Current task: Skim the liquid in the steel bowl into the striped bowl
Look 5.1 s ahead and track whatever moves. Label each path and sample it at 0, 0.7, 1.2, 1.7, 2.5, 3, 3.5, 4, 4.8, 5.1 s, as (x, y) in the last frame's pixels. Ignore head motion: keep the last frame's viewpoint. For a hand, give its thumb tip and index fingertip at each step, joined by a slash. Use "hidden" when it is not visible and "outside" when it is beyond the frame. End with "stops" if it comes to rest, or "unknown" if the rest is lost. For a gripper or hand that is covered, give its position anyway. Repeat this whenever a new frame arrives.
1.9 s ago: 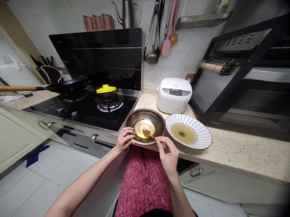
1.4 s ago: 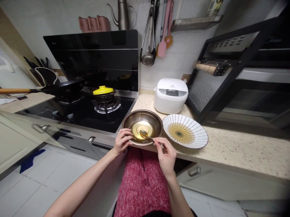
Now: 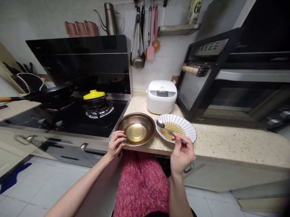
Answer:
metal spoon: (169, 131) (170, 132) (154, 135) (151, 135) (149, 137) (146, 137) stops
left hand: (124, 144)/(127, 140) (122, 143)/(125, 139) (120, 142)/(124, 138) (117, 140)/(123, 136) (121, 144)/(124, 137) (120, 141)/(125, 136) (125, 147)/(125, 140) (125, 140)/(124, 141) (126, 147)/(124, 141) (124, 144)/(127, 139)
right hand: (178, 138)/(176, 136) (173, 140)/(169, 136) (164, 141)/(160, 141) (159, 139)/(155, 140) (157, 140)/(153, 141) (154, 139)/(150, 141) stops

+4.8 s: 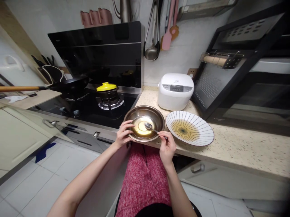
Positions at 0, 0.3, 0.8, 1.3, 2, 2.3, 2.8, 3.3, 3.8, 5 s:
metal spoon: (156, 131) (156, 132) (155, 133) (156, 133) (162, 132) (172, 130) (184, 130) (182, 132) (160, 135) (159, 133)
left hand: (135, 140)/(133, 134) (133, 137)/(136, 132) (134, 139)/(136, 133) (134, 139)/(136, 133) (133, 135)/(135, 134) (133, 135)/(135, 134) (133, 134)/(135, 134) (134, 135)/(136, 134) stops
right hand: (163, 135)/(159, 137) (163, 136)/(159, 136) (164, 136)/(160, 138) (166, 136)/(161, 138) (174, 137)/(169, 139) (186, 137)/(181, 138) (188, 141)/(183, 138) (190, 144)/(186, 142) (167, 139)/(163, 140) (170, 136)/(165, 138)

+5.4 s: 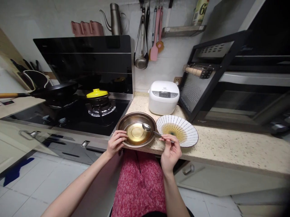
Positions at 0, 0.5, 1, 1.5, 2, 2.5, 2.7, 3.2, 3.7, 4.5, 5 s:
metal spoon: (157, 134) (173, 133) (173, 133) (167, 134) (150, 138) (147, 139) (147, 139) (149, 139) (159, 136) (173, 134) (171, 133)
right hand: (168, 138)/(164, 139) (183, 140)/(179, 139) (174, 142)/(170, 140) (174, 145)/(170, 143) (157, 143)/(153, 144) (153, 142)/(150, 143) (154, 141)/(150, 143) (159, 141)/(155, 143) (173, 143)/(169, 144) (176, 143)/(173, 141) (173, 144)/(168, 142)

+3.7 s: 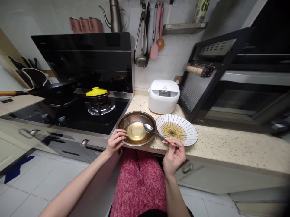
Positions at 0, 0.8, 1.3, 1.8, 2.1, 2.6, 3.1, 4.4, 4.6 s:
metal spoon: (159, 135) (173, 133) (170, 132) (151, 138) (149, 138) (147, 138) (149, 137) (168, 134) (170, 133)
right hand: (172, 142)/(169, 143) (175, 142)/(172, 140) (172, 143)/(168, 141) (160, 142)/(156, 143) (156, 141)/(152, 141) (153, 140)/(149, 141) (159, 140)/(156, 141) (181, 141)/(178, 140) (184, 141)/(181, 140)

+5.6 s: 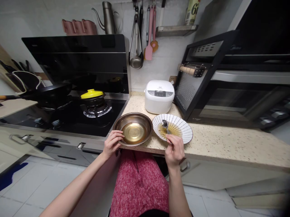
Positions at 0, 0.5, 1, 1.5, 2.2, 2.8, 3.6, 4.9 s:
metal spoon: (168, 131) (166, 133) (147, 137) (144, 138) (143, 136) (152, 135) (169, 132) (156, 135)
right hand: (169, 140)/(165, 137) (173, 143)/(170, 141) (154, 142)/(150, 142) (150, 140)/(146, 141) (152, 139)/(148, 140) (162, 140)/(157, 140) (179, 140)/(176, 139) (165, 145)/(161, 144)

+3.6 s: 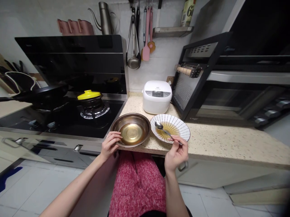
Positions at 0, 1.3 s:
metal spoon: (167, 133) (153, 135)
right hand: (177, 140)/(174, 139) (163, 146)/(159, 145)

